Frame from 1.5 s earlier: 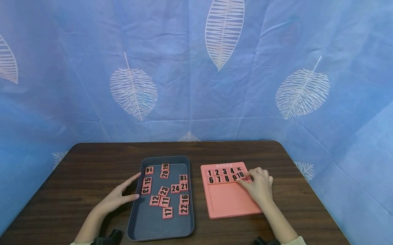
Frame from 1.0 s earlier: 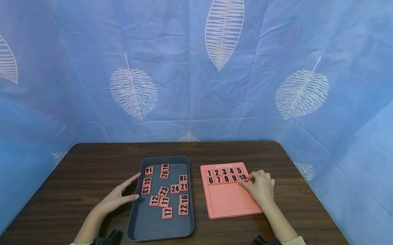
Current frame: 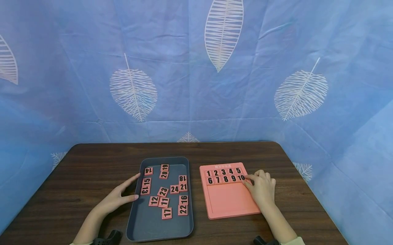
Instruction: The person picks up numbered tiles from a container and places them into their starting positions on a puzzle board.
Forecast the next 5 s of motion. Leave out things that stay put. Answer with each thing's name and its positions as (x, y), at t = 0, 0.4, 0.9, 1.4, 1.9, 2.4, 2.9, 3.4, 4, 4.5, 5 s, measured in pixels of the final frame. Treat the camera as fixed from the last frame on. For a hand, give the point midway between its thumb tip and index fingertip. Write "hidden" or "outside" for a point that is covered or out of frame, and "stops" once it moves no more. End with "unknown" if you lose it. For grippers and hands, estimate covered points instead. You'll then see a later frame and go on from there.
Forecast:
right hand: (248, 180) (241, 177) (224, 177) (204, 180) (186, 185) (170, 192) (167, 200) (168, 202) (170, 201) (169, 206) (174, 203)

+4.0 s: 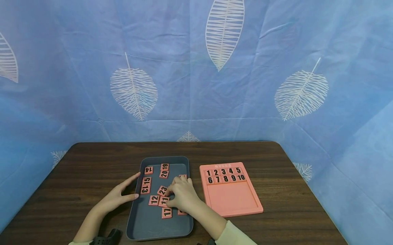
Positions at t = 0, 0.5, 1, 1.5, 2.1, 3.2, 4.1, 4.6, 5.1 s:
pink number 11 tile: (164, 202) (164, 203) (168, 198) (193, 187) (211, 187) stops
right hand: (170, 200) (169, 206) (174, 203) (198, 192) (216, 192) (214, 188) (165, 200) (159, 201) (159, 202)

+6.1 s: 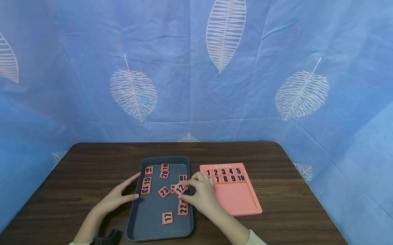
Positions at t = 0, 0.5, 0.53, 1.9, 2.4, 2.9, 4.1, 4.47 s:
pink number 12 tile: (180, 189) (200, 185) (202, 185) (220, 188) stops
right hand: (185, 192) (206, 189) (207, 189) (225, 192) (219, 187) (188, 189) (150, 189) (150, 190)

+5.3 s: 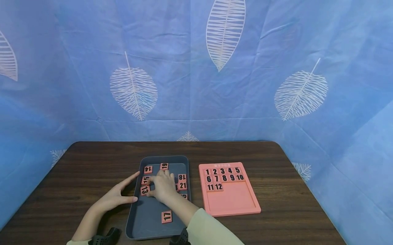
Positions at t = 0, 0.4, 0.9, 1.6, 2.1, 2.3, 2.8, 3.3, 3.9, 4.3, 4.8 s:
pink number 13 tile: (145, 191) (146, 192) (147, 196) (172, 190) (197, 187) (208, 187) (225, 188) (229, 188) (228, 187) stops
right hand: (150, 190) (150, 193) (154, 197) (177, 191) (203, 188) (213, 187) (229, 187) (233, 187) (231, 186) stops

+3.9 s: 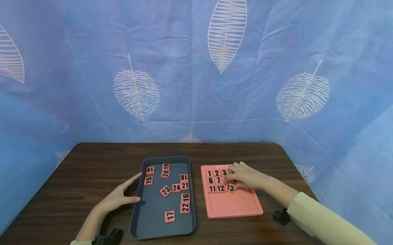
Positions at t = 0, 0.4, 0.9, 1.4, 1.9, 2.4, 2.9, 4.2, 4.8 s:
right hand: (234, 188) (232, 186) (233, 185) (226, 180) (203, 174) (175, 167) (160, 165) (155, 170) (154, 170)

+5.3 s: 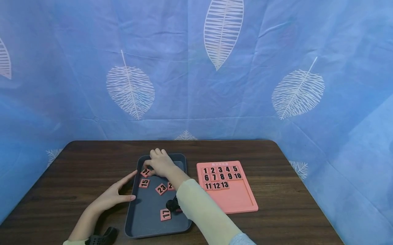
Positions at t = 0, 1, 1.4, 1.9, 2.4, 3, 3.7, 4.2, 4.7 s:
pink number 14 tile: (146, 172) (152, 162) (160, 160) (180, 166) (208, 172) (229, 179) (233, 184) stops
right hand: (150, 173) (159, 167) (167, 165) (187, 172) (212, 178) (234, 184) (238, 189) (237, 185) (219, 179)

